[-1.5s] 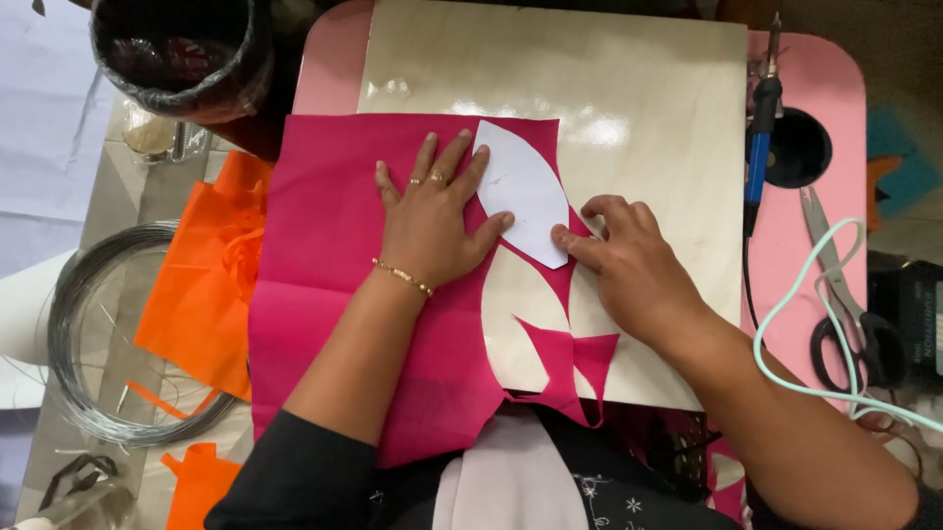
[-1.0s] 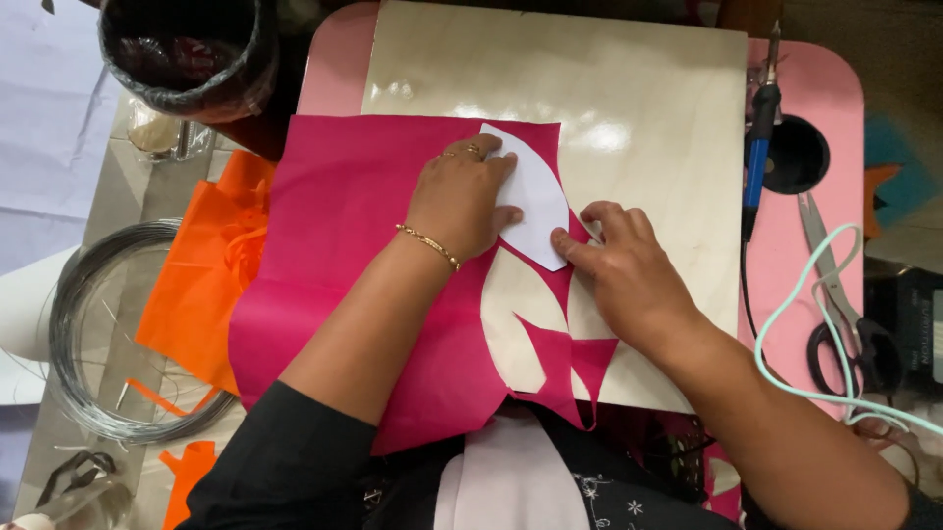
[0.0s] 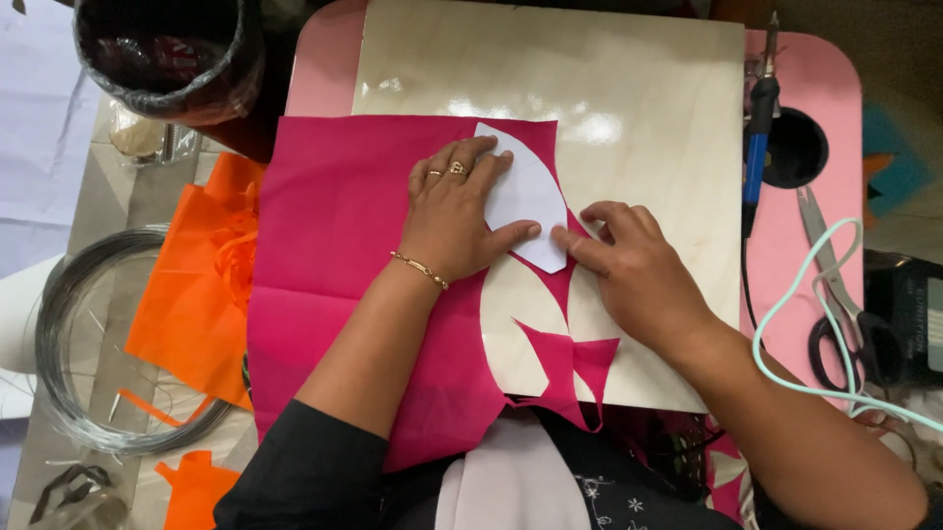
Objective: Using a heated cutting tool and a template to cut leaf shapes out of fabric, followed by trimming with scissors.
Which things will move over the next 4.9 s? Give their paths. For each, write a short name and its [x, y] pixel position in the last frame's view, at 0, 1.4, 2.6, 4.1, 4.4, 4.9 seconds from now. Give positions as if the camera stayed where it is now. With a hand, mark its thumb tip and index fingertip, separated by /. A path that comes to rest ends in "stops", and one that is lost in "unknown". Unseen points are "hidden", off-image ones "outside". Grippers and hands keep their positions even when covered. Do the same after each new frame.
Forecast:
blue soldering iron: [759, 135] [744, 169] [578, 148] [585, 129] [587, 129] [603, 134]
left hand: [533, 229]/[508, 163] [536, 235]/[493, 142] stops
right hand: [589, 249]/[562, 241] [709, 157]/[747, 156] [540, 141]/[548, 125] [548, 127]/[553, 114] [556, 130]/[560, 117] [566, 140]/[574, 126]

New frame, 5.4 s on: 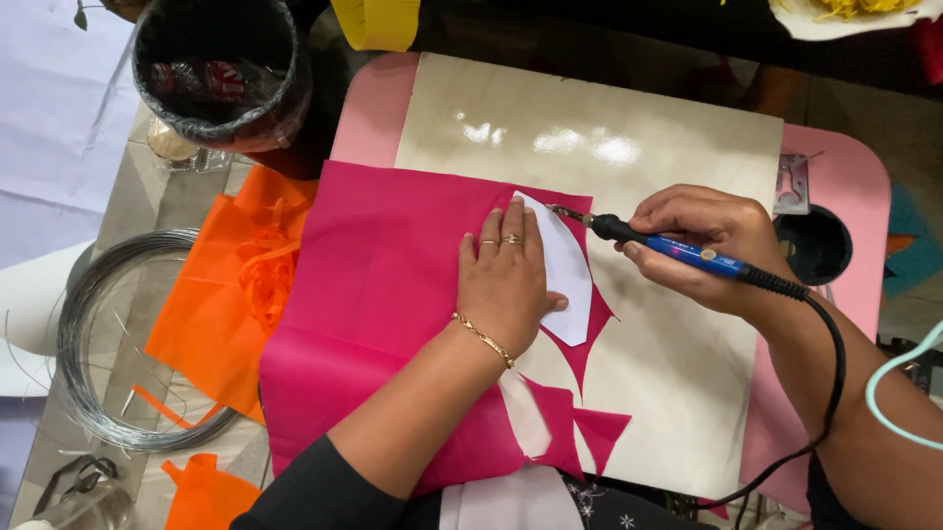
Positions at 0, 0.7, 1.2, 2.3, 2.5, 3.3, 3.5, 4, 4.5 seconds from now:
blue soldering iron: [660, 244] [676, 264] [666, 261] [675, 271] [676, 275] [682, 293] [684, 299] [680, 323] [679, 344]
left hand: [563, 305]/[527, 209] [560, 305]/[546, 220] [563, 302]/[547, 219] [562, 303]/[546, 219] [561, 302]/[546, 219] [561, 301]/[554, 230] [560, 301]/[554, 232] [556, 300]/[560, 250] [566, 313]/[564, 244]
right hand: [624, 253]/[637, 236] [643, 272]/[656, 256] [632, 262]/[645, 248] [643, 276]/[655, 261] [644, 281]/[657, 263] [652, 295]/[664, 280] [653, 299]/[666, 285] [656, 322]/[664, 305] [655, 338]/[666, 324]

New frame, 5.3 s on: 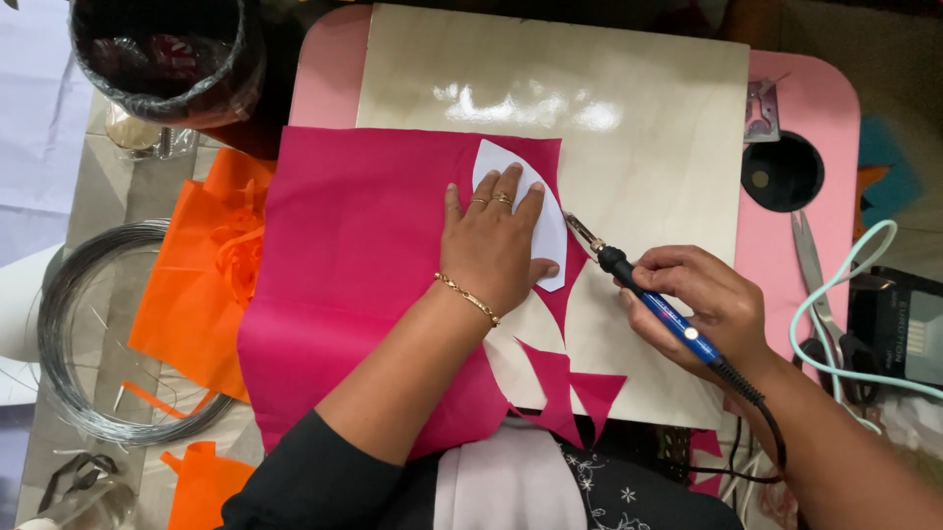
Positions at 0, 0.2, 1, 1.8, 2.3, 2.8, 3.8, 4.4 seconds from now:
blue soldering iron: [648, 299] [647, 303] [641, 331] [620, 346] [610, 361] [600, 375] [589, 404] [585, 421]
left hand: [551, 270]/[536, 189] [551, 269]/[535, 188] [552, 270]/[538, 192] [555, 269]/[550, 213] stops
right hand: [627, 289]/[638, 282] [626, 293]/[636, 288] [621, 320]/[632, 317] [607, 334]/[618, 334] [602, 346]/[612, 346] [590, 358]/[597, 358] [582, 380]/[592, 383] [578, 398]/[588, 397]

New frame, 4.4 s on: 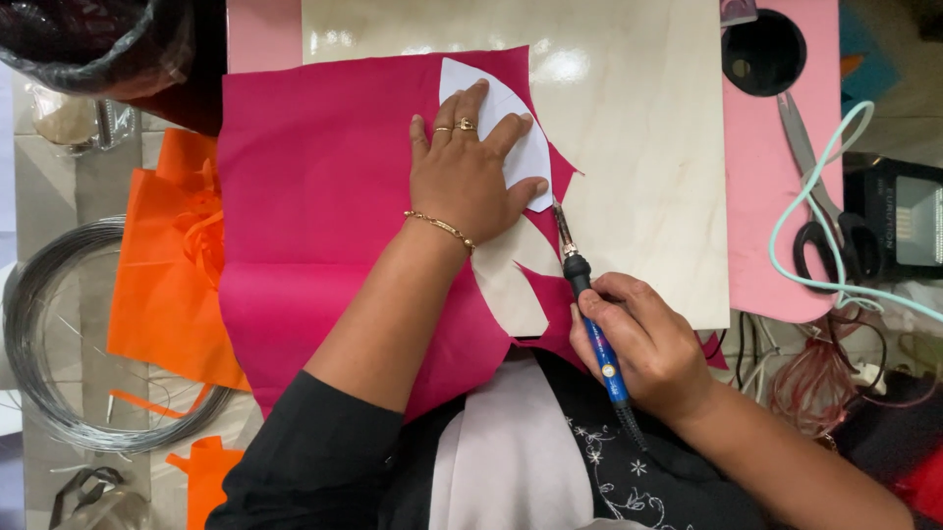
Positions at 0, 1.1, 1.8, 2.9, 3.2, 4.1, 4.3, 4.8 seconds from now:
blue soldering iron: [591, 322] [594, 345] [617, 124] [570, 26] [570, 6] [623, 100] [621, 90] [610, 106]
right hand: [580, 301]/[591, 297] [584, 326]/[594, 317] [547, 158]/[606, 109] [513, 64]/[561, 10] [519, 36]/outside [576, 136]/[613, 79] [551, 122]/[608, 72] [564, 127]/[602, 85]

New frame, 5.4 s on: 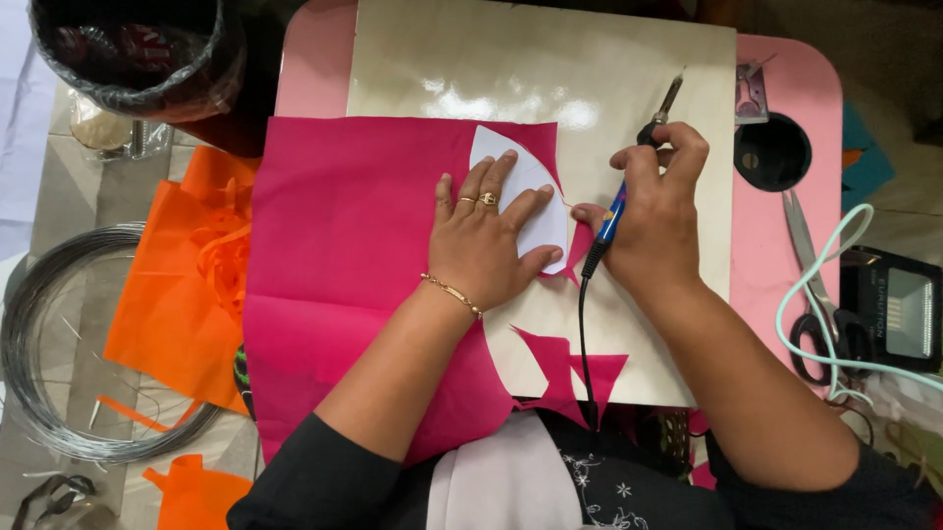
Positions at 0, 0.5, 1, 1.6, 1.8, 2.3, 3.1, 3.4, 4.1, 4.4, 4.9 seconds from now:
blue soldering iron: [626, 183] [656, 238] [756, 201] [648, 79] [597, 74] [548, 106] [539, 110] [535, 114] [531, 110] [532, 106] [535, 98]
left hand: [558, 251]/[545, 193] [556, 253]/[544, 193] [556, 258]/[543, 186] [553, 259]/[519, 185] [554, 257]/[522, 189] [538, 255]/[525, 208] [539, 261]/[528, 220] [540, 261]/[527, 215] [542, 255]/[525, 211] [543, 254]/[527, 214] [538, 242]/[523, 200]
right hand: [573, 204]/[620, 168] [591, 246]/[652, 210] [704, 172]/[733, 153] [576, 87]/[603, 77] [534, 107]/[562, 97] [493, 149]/[502, 136] [483, 151]/[495, 145] [477, 156]/[495, 147] [474, 150]/[489, 140] [478, 147]/[493, 134] [482, 137]/[490, 126]

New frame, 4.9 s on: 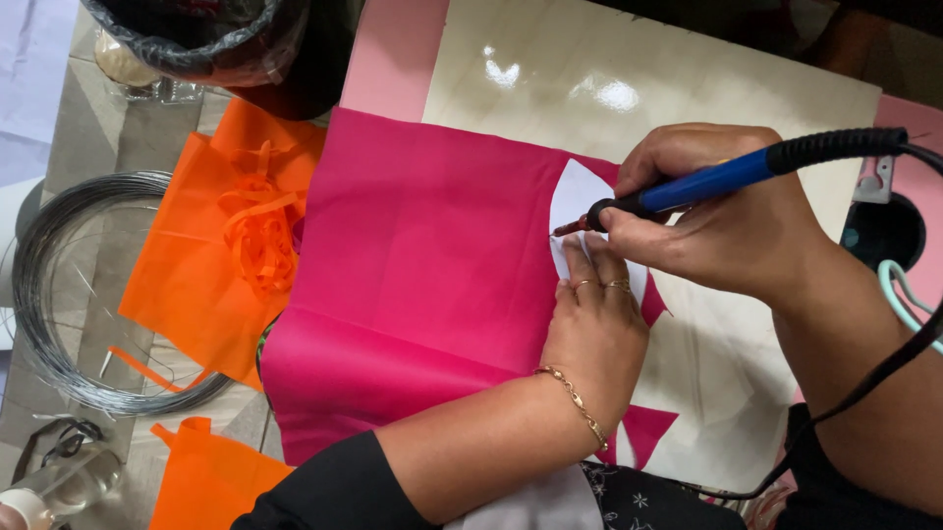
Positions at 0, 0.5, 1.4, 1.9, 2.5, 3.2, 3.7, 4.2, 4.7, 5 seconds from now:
blue soldering iron: [690, 187] [692, 176] [698, 153] [701, 142] [707, 133] [714, 124] [718, 123] [720, 121] [725, 115] [730, 110]
left hand: [616, 302]/[607, 252] [615, 295]/[607, 241] [607, 289]/[599, 240] [603, 279]/[597, 239] [604, 268]/[600, 232] [599, 268]/[617, 213] [595, 265]/[624, 207] [621, 267]/[623, 209] [620, 266]/[622, 208] [617, 260]/[623, 203]
right hand: [608, 212]/[623, 203] [615, 199]/[629, 199] [620, 176]/[635, 175] [621, 164]/[643, 163] [626, 154]/[648, 152] [629, 146]/[651, 147] [636, 147]/[654, 145] [639, 144]/[659, 142] [640, 139]/[659, 137] [646, 135]/[661, 133]

